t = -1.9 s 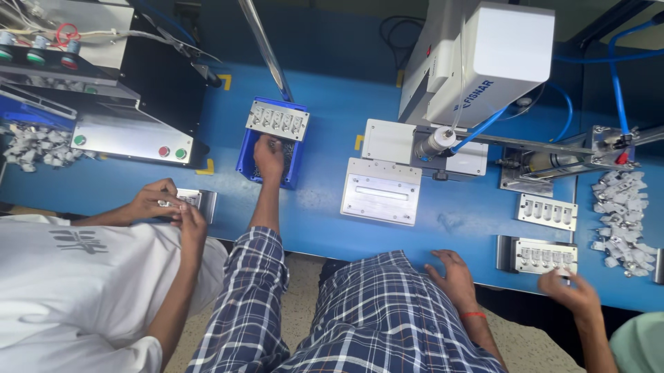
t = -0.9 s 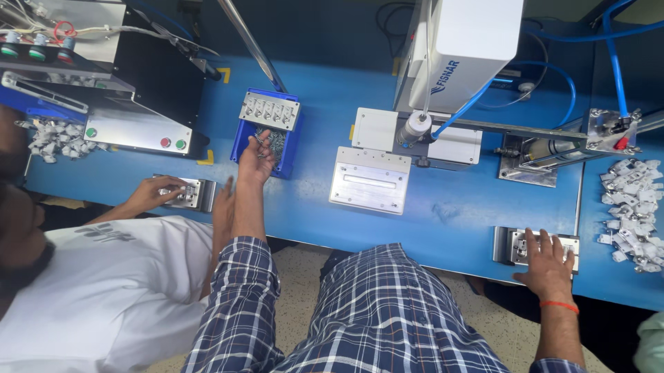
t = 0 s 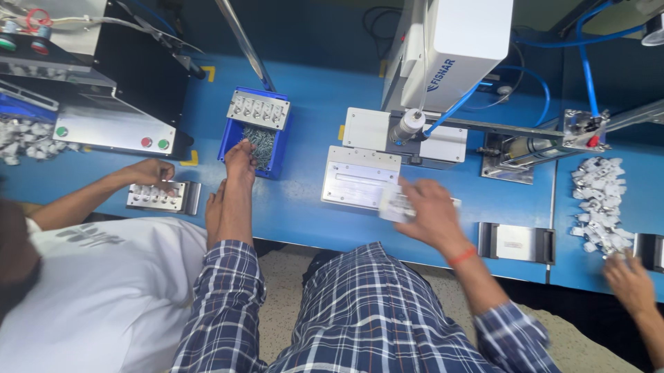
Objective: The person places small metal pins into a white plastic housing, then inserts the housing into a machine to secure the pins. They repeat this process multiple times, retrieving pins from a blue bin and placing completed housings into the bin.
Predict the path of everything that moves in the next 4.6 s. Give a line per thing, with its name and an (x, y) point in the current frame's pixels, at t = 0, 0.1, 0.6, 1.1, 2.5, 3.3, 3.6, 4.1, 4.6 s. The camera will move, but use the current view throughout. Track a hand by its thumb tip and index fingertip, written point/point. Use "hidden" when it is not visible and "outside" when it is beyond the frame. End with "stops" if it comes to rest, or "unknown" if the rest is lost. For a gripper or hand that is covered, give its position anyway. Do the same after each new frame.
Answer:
metal five-slot plate with white housings: (417, 205) (390, 194) (356, 180) (363, 187) stops
left hand: (250, 132)/(249, 130) (249, 132)/(250, 131) (281, 220)/(288, 225) (311, 212)/(309, 230) (268, 223)/(270, 227) (282, 237)/(280, 236) (283, 224)/(283, 220) (255, 179)/(253, 173) (259, 139)/(251, 138)
right hand: (399, 226)/(401, 181) (370, 215)/(371, 168) (341, 207)/(342, 156) (439, 145)/(439, 134) unknown

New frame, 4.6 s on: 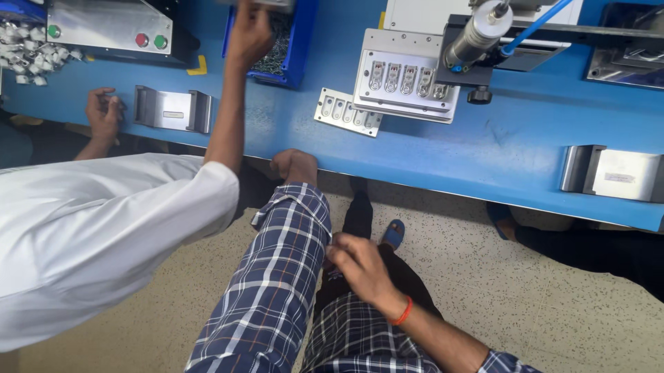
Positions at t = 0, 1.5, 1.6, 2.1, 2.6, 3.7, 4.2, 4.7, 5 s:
metal five-slot plate: (349, 112) (349, 112) (349, 112) (340, 111) (417, 130) (618, 106) stops
handful of small metal pins: hidden hidden hidden hidden hidden (489, 152) (474, 140) (411, 138) (410, 129)
left hand: (273, 7)/(263, 6) (306, 178)/(295, 185) (303, 159)/(305, 177) (306, 173)/(294, 176) (296, 173)/(288, 177) (494, 159)/(502, 135) (482, 140)/(489, 131) (418, 133)/(433, 122) (417, 129)/(432, 114)
right hand: (331, 249)/(336, 261) (442, 203)/(452, 201) (423, 197)/(434, 191) (339, 144)/(347, 100) (439, 130)/(444, 119) (520, 156)/(514, 135) (500, 139)/(499, 128) (507, 59)/(511, 51) (518, 65)/(519, 56)

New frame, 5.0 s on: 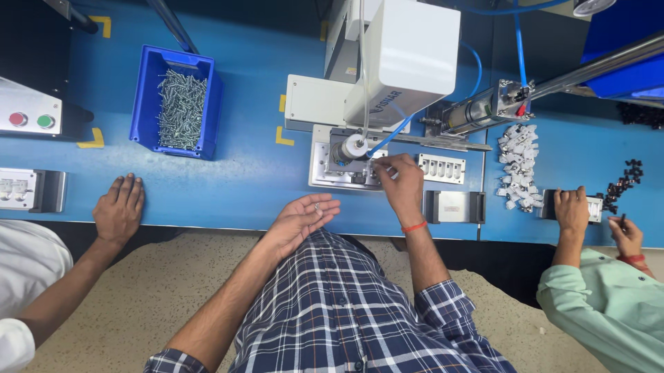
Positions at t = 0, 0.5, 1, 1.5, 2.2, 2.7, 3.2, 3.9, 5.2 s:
handful of small metal pins: (316, 210) (320, 209) (327, 210) (330, 211) (331, 208) (291, 187) (295, 189) (310, 199) (290, 184)
left hand: (321, 211)/(330, 197) (324, 210)/(334, 200) (332, 213)/(336, 201) (335, 214)/(336, 205) (331, 212)/(335, 194) (295, 187)/(301, 177) (299, 188)/(306, 180) (312, 198)/(321, 194) (287, 175)/(297, 174)
right hand: (377, 166)/(377, 161) (385, 166)/(386, 160) (386, 166)/(387, 163) (382, 179)/(386, 172) (335, 211)/(335, 203) (330, 161)/(332, 155) (318, 173)/(317, 162) (314, 198)/(312, 191) (303, 167)/(302, 160)

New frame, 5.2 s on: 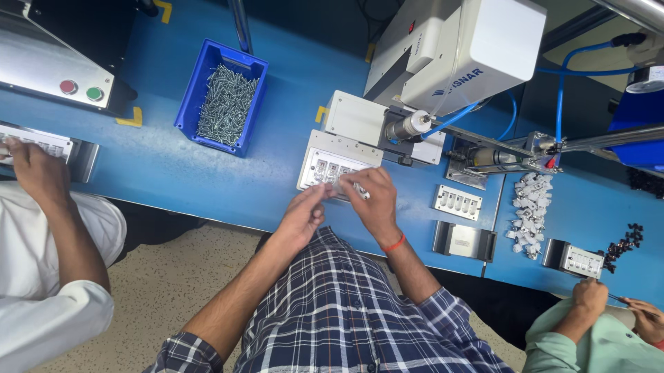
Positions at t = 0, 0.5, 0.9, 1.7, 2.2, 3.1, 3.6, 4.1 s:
handful of small metal pins: (321, 197) (302, 206) (318, 197) (320, 188) (316, 185) hidden hidden hidden
left hand: (320, 188)/(328, 189) (307, 206)/(310, 192) (319, 201)/(318, 163) (318, 187)/(322, 180) (317, 189)/(317, 183) (304, 188)/(313, 189) (261, 196)/(265, 185) (261, 194)/(265, 182)
right hand: (342, 185)/(342, 178) (334, 171)/(339, 166) (322, 203)/(320, 192) (324, 185)/(325, 179) (322, 188)/(321, 180) (335, 167)/(335, 162) (325, 167)/(327, 162) (325, 166)/(327, 162)

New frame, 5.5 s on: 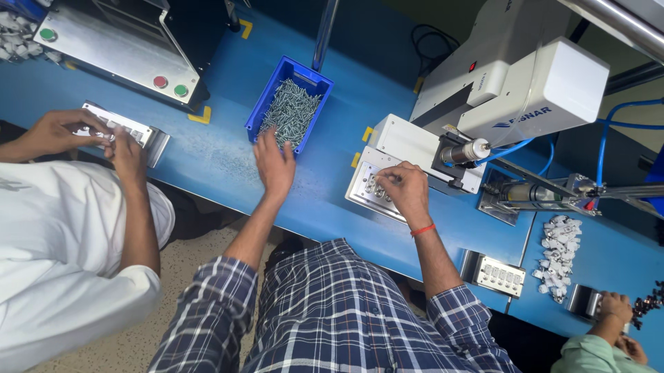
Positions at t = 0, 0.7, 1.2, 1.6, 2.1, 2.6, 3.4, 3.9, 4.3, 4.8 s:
metal five-slot plate with white housings: (387, 190) (388, 190) (328, 145) (283, 114) (292, 116) stops
metal five-slot plate with white housings: (500, 277) (500, 277) (500, 277) (500, 277) (500, 277) (505, 276) (412, 202) (400, 197) stops
left hand: (287, 142)/(271, 127) (310, 225)/(306, 185) (314, 224)/(309, 181) (313, 223)/(309, 179) (313, 221)/(307, 181) (319, 222)/(310, 186) (355, 173)/(349, 161) (362, 177)/(362, 162) (356, 178)/(357, 162) (361, 171)/(356, 158)
right hand: (377, 181)/(379, 175) (375, 205)/(388, 171) (318, 166)/(331, 127) (271, 134)/(280, 93) (367, 228)/(369, 219) (477, 297)/(498, 260) (403, 223)/(415, 188) (380, 223)/(400, 178) (473, 175)/(485, 164) (504, 111)/(503, 106)

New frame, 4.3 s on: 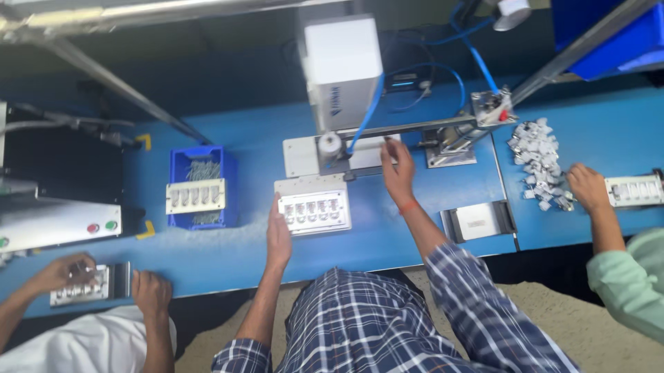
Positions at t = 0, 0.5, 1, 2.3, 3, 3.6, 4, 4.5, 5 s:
handful of small metal pins: hidden hidden hidden hidden hidden (207, 219) (244, 251) (313, 268) (303, 266)
left hand: (278, 213)/(278, 196) (281, 202)/(278, 191) (274, 207)/(274, 188) (264, 217)/(267, 218) (218, 206)/(206, 201) (195, 205)/(191, 204) (236, 234)/(237, 232) (316, 257)/(319, 253) (318, 257)/(321, 254)
right hand: (381, 149)/(384, 132) (370, 77)/(369, 73) (338, 208)/(334, 200) (296, 315)/(283, 315) (346, 251)/(342, 245) (345, 246)/(344, 245) (340, 254)/(337, 247) (318, 287)/(317, 279) (297, 313)/(292, 316)

